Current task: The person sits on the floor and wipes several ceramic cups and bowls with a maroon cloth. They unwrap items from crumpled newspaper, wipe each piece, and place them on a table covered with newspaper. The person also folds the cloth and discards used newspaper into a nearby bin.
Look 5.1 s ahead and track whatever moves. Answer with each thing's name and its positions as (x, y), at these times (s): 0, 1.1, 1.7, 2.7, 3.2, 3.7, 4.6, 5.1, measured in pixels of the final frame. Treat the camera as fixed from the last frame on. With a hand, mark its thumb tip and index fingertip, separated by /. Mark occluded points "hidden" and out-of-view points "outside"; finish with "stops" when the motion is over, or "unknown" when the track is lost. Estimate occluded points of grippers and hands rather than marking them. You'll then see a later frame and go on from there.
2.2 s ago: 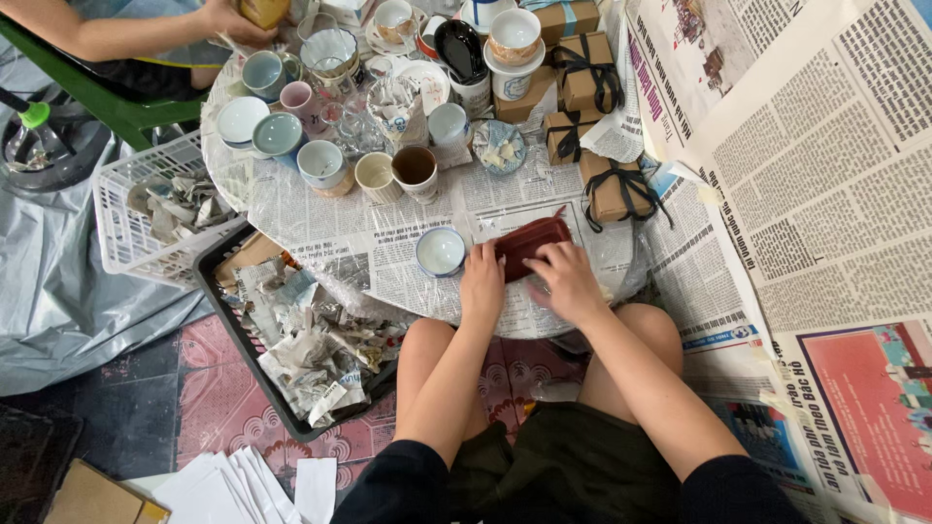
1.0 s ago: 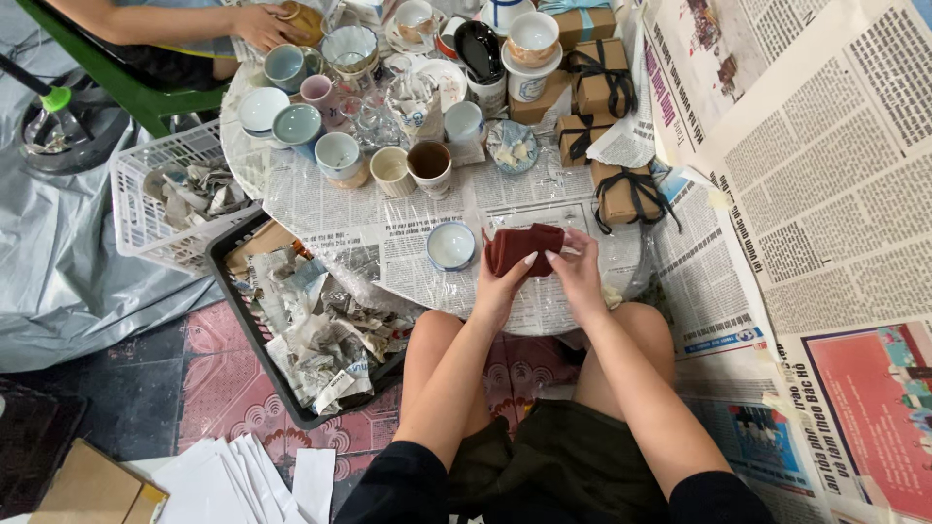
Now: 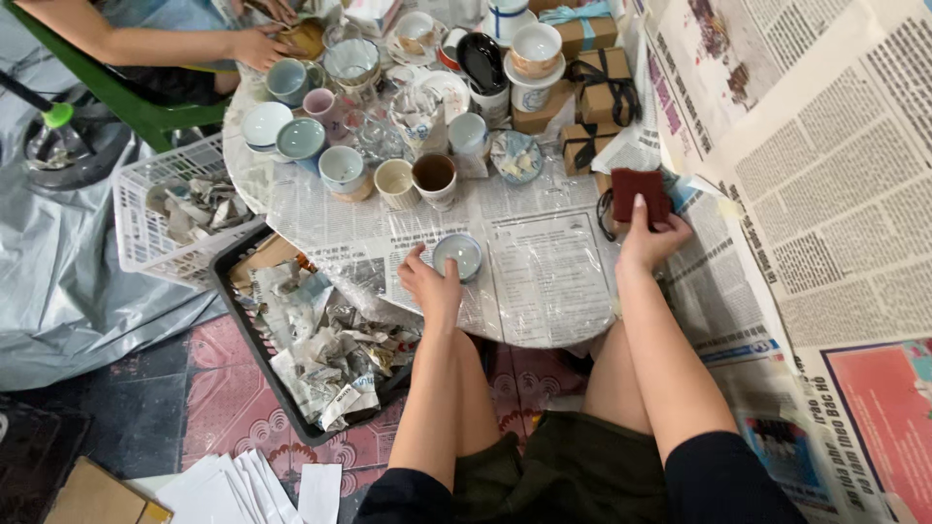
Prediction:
blue and white ceramic teacup: (457, 258) (382, 232) (358, 223) (349, 217) stops
blue-printed newspaper wrapper: (517, 156) (517, 156) (517, 156) (532, 238) (542, 255) (539, 264) (538, 260) (531, 256)
left hand: (449, 258)/(421, 245) (385, 239)/(374, 246) (374, 233)/(347, 251) (510, 245)/(503, 219) (531, 270)/(512, 238) (529, 259)/(514, 248) (522, 256)/(501, 248) (520, 263)/(500, 250)
right hand: (644, 187)/(674, 206) (462, 255)/(459, 245) (520, 196)/(509, 202) (562, 247)/(557, 244) (546, 272)/(556, 248) (551, 268)/(554, 262) (590, 253)/(592, 236) (547, 274)/(553, 282)

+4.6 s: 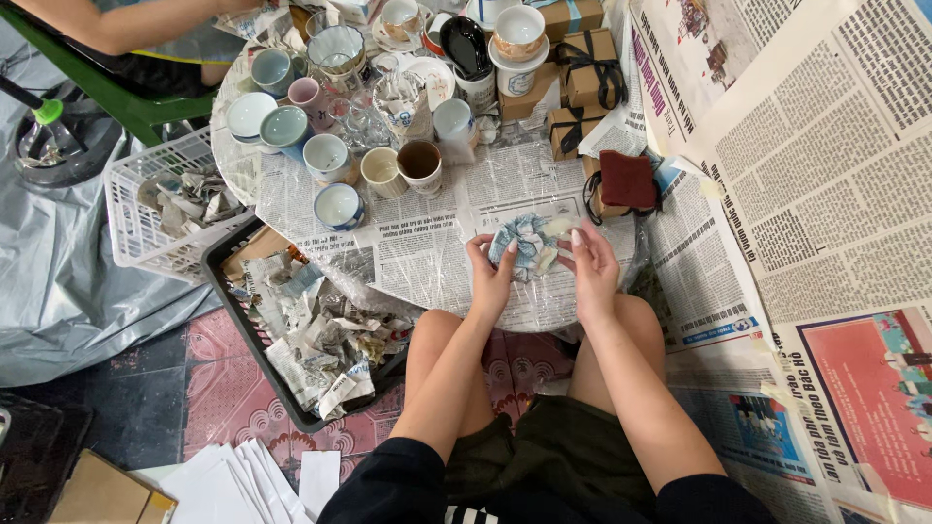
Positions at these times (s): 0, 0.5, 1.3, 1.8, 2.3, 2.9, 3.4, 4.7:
blue-printed newspaper wrapper: (527, 246) (521, 242) (516, 240) (502, 239) (512, 236) (520, 243) (529, 250) (520, 236)
left hand: (513, 243)/(493, 235) (511, 249)/(491, 237) (502, 242)/(485, 234) (487, 240)/(474, 226) (517, 260)/(479, 222) (515, 259)/(496, 222) (502, 243)/(499, 221) (508, 246)/(483, 236)
right hand: (580, 238)/(582, 221) (538, 260)/(545, 267) (542, 262)/(542, 267) (570, 247)/(562, 262) (537, 261)/(552, 224) (560, 244)/(557, 239) (587, 238)/(564, 229) (561, 242)/(557, 235)

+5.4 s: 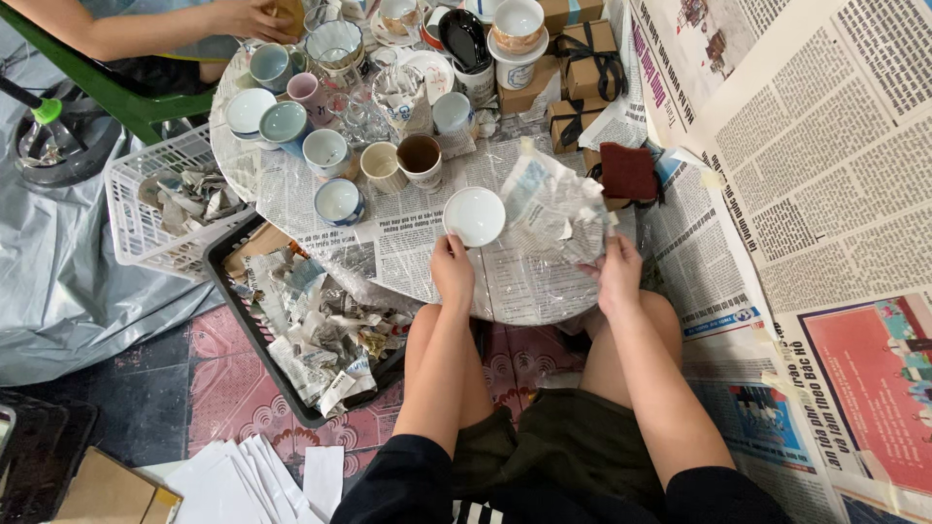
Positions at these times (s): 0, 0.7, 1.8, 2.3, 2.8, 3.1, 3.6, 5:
blue-printed newspaper wrapper: (555, 207) (567, 193) (545, 228) (553, 241) (548, 248) (543, 249) (542, 247) (545, 234)
left hand: (452, 230)/(460, 243) (450, 234)/(437, 244) (529, 279)/(518, 255) (510, 265)/(501, 266) (512, 264)/(497, 264) (504, 265)/(489, 264) (523, 300)/(520, 265) (526, 256)/(531, 243)
right hand: (610, 230)/(595, 232) (605, 232)/(602, 224) (563, 276)/(563, 236) (582, 250)/(588, 245) (590, 238)/(605, 240) (583, 234)/(601, 231) (574, 246)/(573, 228) (574, 241)/(567, 224)

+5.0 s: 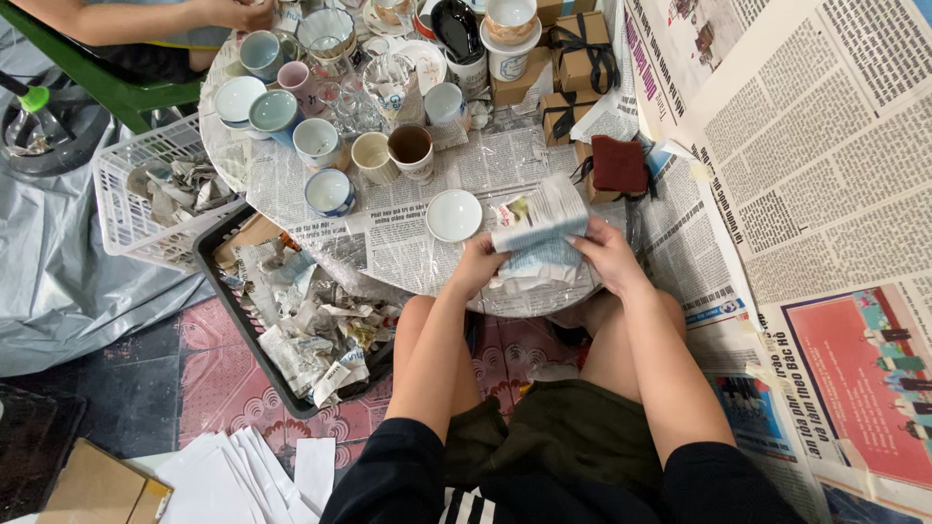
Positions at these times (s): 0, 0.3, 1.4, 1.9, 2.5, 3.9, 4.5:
blue-printed newspaper wrapper: (537, 227) (542, 261) (544, 223) (508, 245) (527, 249) (532, 244) (525, 228)
left hand: (519, 249)/(523, 236) (495, 257)/(521, 246) (520, 246)/(512, 221) (510, 242)/(512, 234) (515, 251)/(528, 243) (510, 234)/(515, 238) (510, 234)/(512, 229)
right hand: (567, 235)/(560, 217) (570, 243)/(558, 246) (557, 251)/(561, 236) (533, 291)/(519, 269) (540, 267)/(553, 240) (556, 232)/(549, 230) (543, 230)/(539, 233)

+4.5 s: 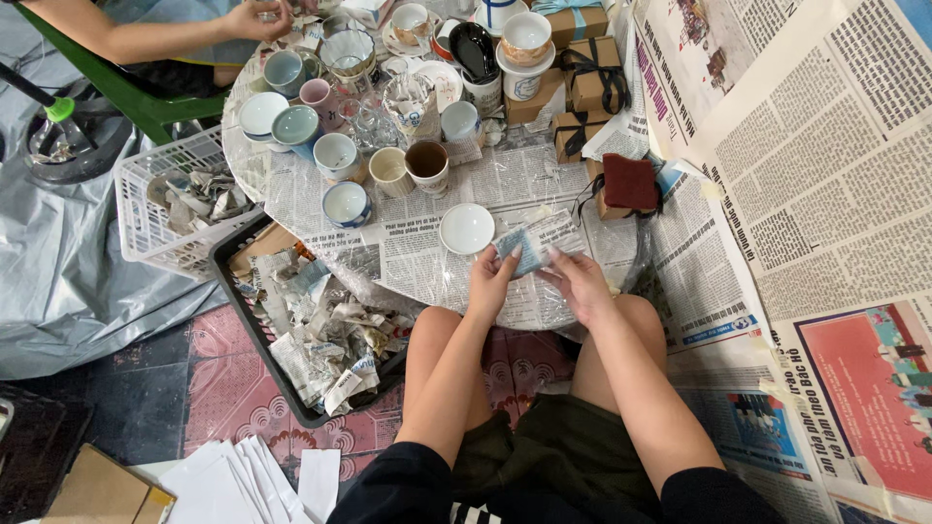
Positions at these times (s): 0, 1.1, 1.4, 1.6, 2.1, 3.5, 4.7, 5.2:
blue-printed newspaper wrapper: (534, 243) (398, 289) (367, 366) (362, 360) (377, 363) (372, 352) (349, 348) (349, 348)
small white saucer: (467, 229) (467, 229) (467, 229) (467, 229) (467, 229) (467, 229) (470, 226) (503, 203)
left hand: (520, 249)/(521, 244) (394, 299)/(388, 294) (361, 340)/(354, 342) (360, 341)/(346, 337) (378, 364)/(367, 327) (382, 348)/(372, 316) (464, 220)/(453, 220) (477, 203)/(480, 202)
right hand: (552, 245)/(549, 248) (449, 277)/(463, 246) (378, 368)/(351, 342) (387, 379)/(356, 353) (405, 383)/(385, 353) (375, 361)/(368, 342) (486, 225)/(494, 223) (565, 199)/(575, 190)

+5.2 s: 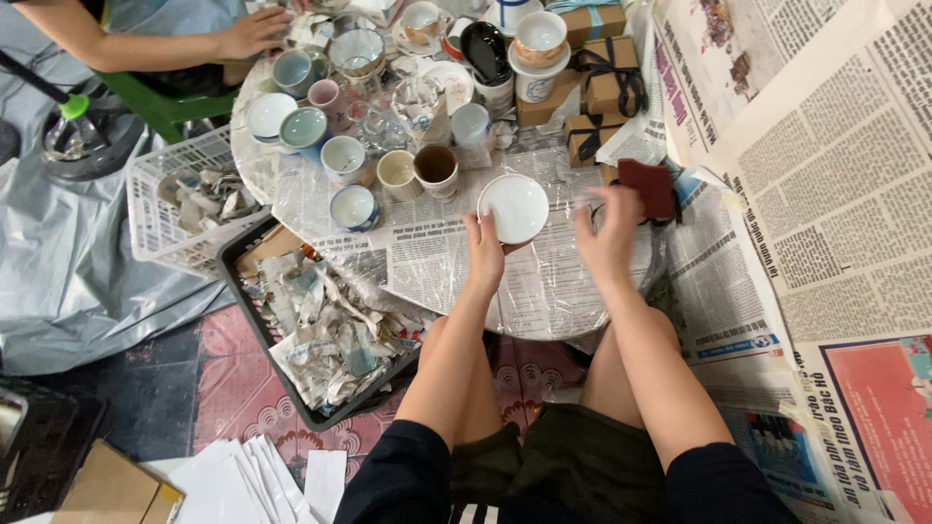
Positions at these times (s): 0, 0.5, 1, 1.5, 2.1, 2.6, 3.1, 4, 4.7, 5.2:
maroon cloth: (648, 189) (641, 192) (641, 192) (636, 198) (533, 215) (541, 219) (561, 211) (513, 235) (506, 228) (513, 222)
small white saucer: (513, 208) (530, 223) (529, 226) (536, 229) (521, 241) (519, 228) (518, 225) (497, 248) stops
left hand: (486, 206)/(490, 204) (502, 217)/(512, 209) (497, 221)/(513, 215) (499, 225)/(529, 219) (494, 233)/(522, 218) (494, 230)/(518, 212) (485, 228)/(504, 212) (484, 239)/(509, 219) (493, 241)/(494, 204) (489, 254)/(496, 202)
right hand: (577, 202)/(587, 193) (628, 207)/(662, 199) (636, 201)/(656, 187) (670, 202)/(682, 180) (523, 264)/(516, 236) (541, 270)/(533, 247) (574, 251)/(570, 239) (517, 277)/(509, 249) (516, 246)/(507, 217) (517, 229)/(511, 204)

